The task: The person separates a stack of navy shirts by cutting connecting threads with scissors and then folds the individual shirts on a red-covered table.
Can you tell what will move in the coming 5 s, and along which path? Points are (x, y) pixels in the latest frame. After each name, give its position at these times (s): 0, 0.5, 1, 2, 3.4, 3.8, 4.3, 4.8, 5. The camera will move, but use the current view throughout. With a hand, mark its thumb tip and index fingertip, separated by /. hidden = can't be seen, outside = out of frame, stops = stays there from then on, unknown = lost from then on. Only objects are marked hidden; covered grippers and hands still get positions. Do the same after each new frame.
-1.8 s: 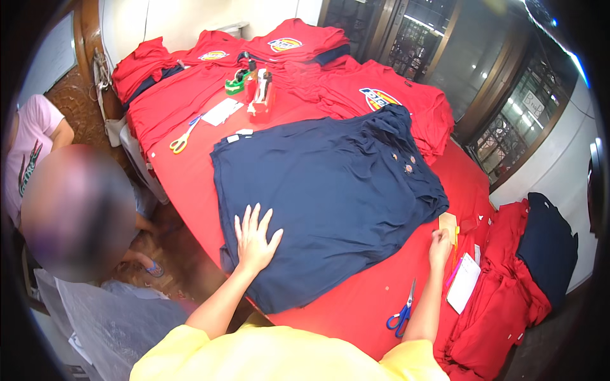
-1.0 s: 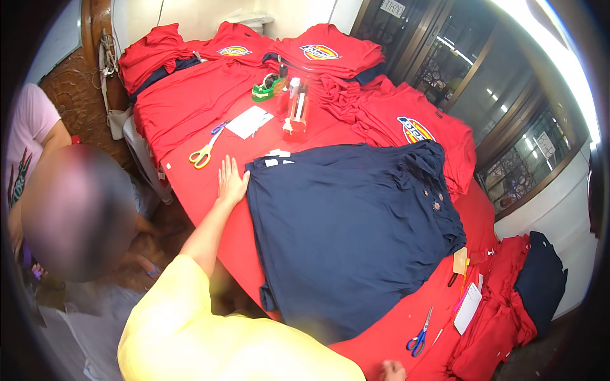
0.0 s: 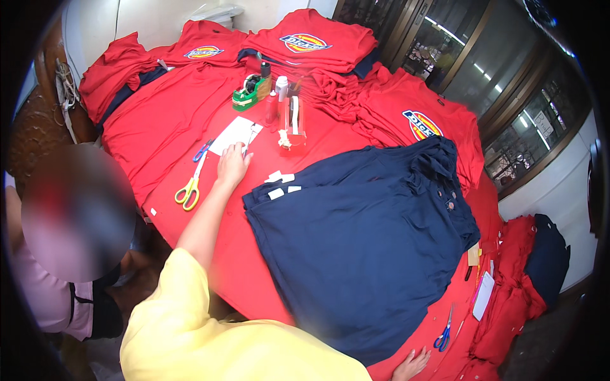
left hand: (246, 156)/(242, 148) (227, 141)/(230, 134) (272, 138)/(260, 124) (249, 184)/(246, 169) (337, 310)/(306, 296) (338, 308)/(312, 291) unknown

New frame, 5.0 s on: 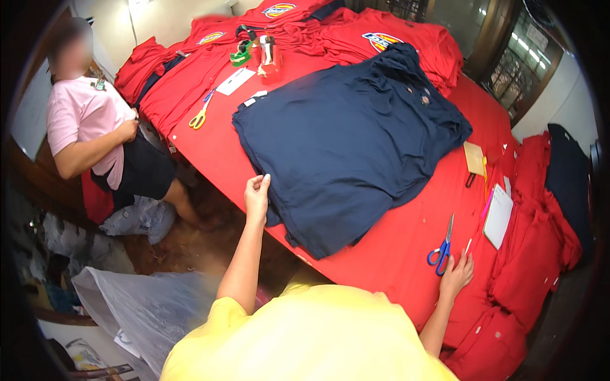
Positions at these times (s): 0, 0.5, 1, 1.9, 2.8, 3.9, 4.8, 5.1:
blue-handled scissors: (445, 247) (443, 254) (346, 257) (341, 236) (343, 241) (396, 137) (350, 179) (338, 248)
navy shirt with chest logo: (343, 148) (343, 148) (342, 149) (343, 147) (327, 139) (351, 112) (366, 122) (366, 122)
navy shirt: hidden hidden hidden hidden hidden hidden (306, 177) (321, 181)
left hand: (266, 176)/(261, 177) (257, 178)/(253, 196) (308, 235)/(311, 225) (324, 239)/(330, 244) (226, 120)/(237, 121) (282, 136)/(276, 121) (277, 182)/(267, 192) (271, 183)/(263, 196)
right hand: (452, 259)/(463, 252) (441, 266)/(448, 253) (350, 271)/(348, 249) (334, 259)/(344, 231) (349, 271)/(355, 246) (398, 157)/(410, 141) (355, 196)/(362, 173) (342, 266)/(345, 244)

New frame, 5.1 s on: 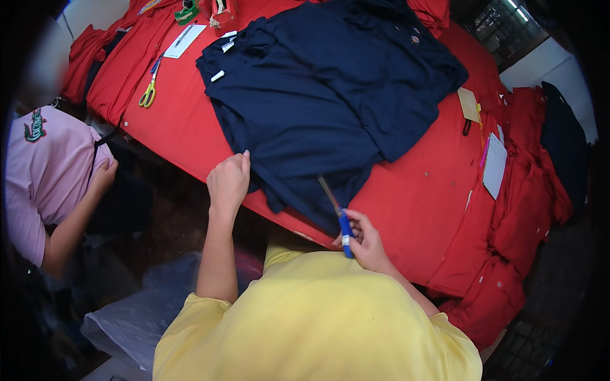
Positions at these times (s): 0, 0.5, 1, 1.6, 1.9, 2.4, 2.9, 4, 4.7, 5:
blue-handled scissors: (342, 220) (382, 163) (361, 181) (375, 218) (387, 215) (402, 176) (435, 105) (374, 117) (364, 189) (353, 183)
navy shirt: (305, 138) (313, 118) (312, 129) (318, 128) (314, 122) (319, 108) (364, 68) (360, 54) hidden hidden
navy shirt: hidden hidden hidden hidden hidden hidden hidden (285, 106) (294, 107) (297, 95)
left hand: (247, 152)/(240, 169) (236, 106)/(255, 102) (301, 189)/(292, 201) (261, 131)/(273, 124) (177, 114)/(206, 98) (184, 79)/(187, 96) (299, 49)/(277, 40) (284, 116)/(269, 123) (324, 198)/(325, 198) (327, 155)/(331, 160)
right hand: (346, 234)/(345, 208) (377, 184)/(382, 159) (360, 201)/(362, 176) (379, 239)/(373, 211) (393, 237)/(386, 212) (403, 201)/(398, 169) (428, 116)/(440, 99) (373, 133)/(378, 108) (359, 209)/(366, 179) (343, 204)/(352, 173)

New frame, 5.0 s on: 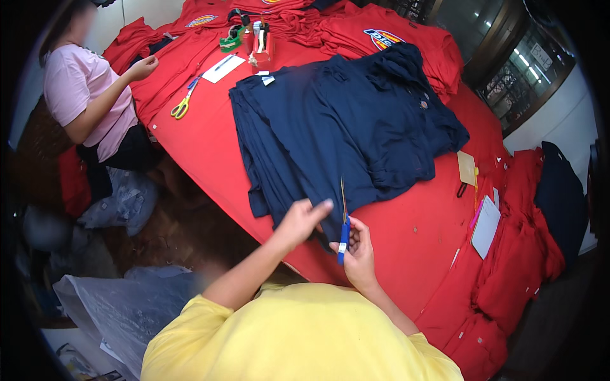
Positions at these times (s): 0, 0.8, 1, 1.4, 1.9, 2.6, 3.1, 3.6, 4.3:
blue-handled scissors: (345, 228) (347, 239) (372, 206) (443, 210) (346, 194) (318, 228) (430, 115) (411, 228) (288, 230)
navy shirt: (310, 143) (312, 149) (324, 145) (374, 135) (374, 135) hidden hidden hidden hidden
navy shirt: hidden hidden hidden (294, 156) (294, 156) (302, 143) (350, 116) (371, 129) hidden
left hand: (326, 200)/(329, 205) (234, 91)/(234, 97) (250, 73)/(245, 76) (305, 85)/(299, 73) (277, 204)/(275, 212) (292, 213)/(290, 214) (278, 214)/(275, 212) (283, 222)/(275, 215) (282, 239)/(281, 232)
right hand: (333, 245)/(346, 219) (344, 257)/(348, 234) (374, 220)/(374, 201) (437, 215)/(440, 209) (345, 209)/(349, 190) (322, 249)/(327, 216) (419, 115)/(419, 112) (403, 230)/(411, 222) (303, 240)/(294, 210)

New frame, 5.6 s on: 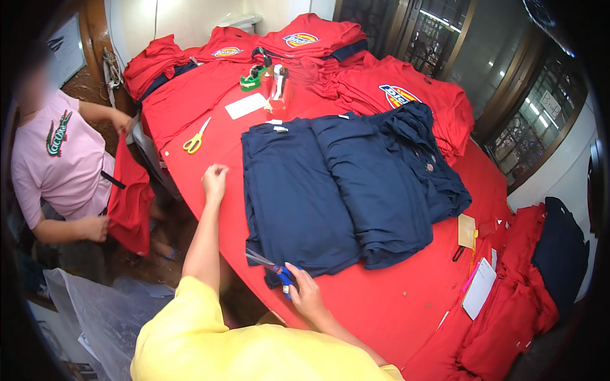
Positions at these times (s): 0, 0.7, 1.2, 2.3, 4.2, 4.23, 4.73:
blue-handled scissors: (278, 271) (459, 259) (389, 295) (429, 269) (455, 249) (453, 257) (361, 287)
navy shirt: (305, 200) (372, 192) (372, 192) hidden hidden hidden hidden
navy shirt: hidden (302, 208) (302, 208) (368, 194) (381, 178) (383, 178) (372, 201)
left hand: (229, 169)/(226, 169) (201, 233)/(198, 234) (279, 285)/(269, 283) (278, 265)/(272, 242) (280, 274)/(280, 270) (281, 273)/(281, 269) (288, 270)/(287, 273)
right hand: (293, 285)/(291, 264) (452, 251)/(455, 250) (375, 302)/(390, 291) (420, 268)/(433, 264) (445, 235)/(451, 230) (445, 248)/(451, 244) (353, 299)/(366, 280)

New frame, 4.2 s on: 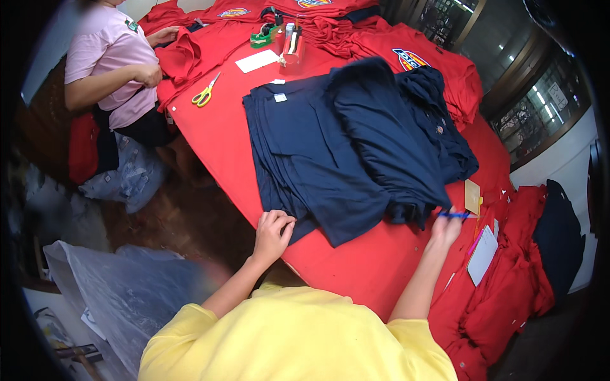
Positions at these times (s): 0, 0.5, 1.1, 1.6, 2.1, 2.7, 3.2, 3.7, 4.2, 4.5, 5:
blue-handled scissors: (458, 215) (372, 238) (318, 262) (323, 258) (338, 222) (316, 215) (316, 211) (314, 199) (308, 186) (308, 179) (306, 174)
navy shirt: (391, 133) (385, 150) stops
left hand: (292, 224)/(292, 220) (300, 220)/(298, 224) (296, 221)/(294, 223) (284, 191)/(283, 194) (285, 175)/(276, 181) (295, 184)/(297, 172) (300, 185)/(299, 167) (297, 173)/(297, 154) (293, 163)/(294, 145) (294, 167)/(292, 143) (292, 169)/(284, 141)
right hand: (451, 206)/(456, 203) (364, 251)/(376, 232) (331, 274)/(321, 253) (334, 270)/(328, 246) (335, 237)/(342, 216) (319, 236)/(328, 212) (320, 228)/(321, 209) (318, 214)/(320, 197) (315, 201)/(315, 183) (314, 193)/(315, 178) (312, 187)/(308, 174)

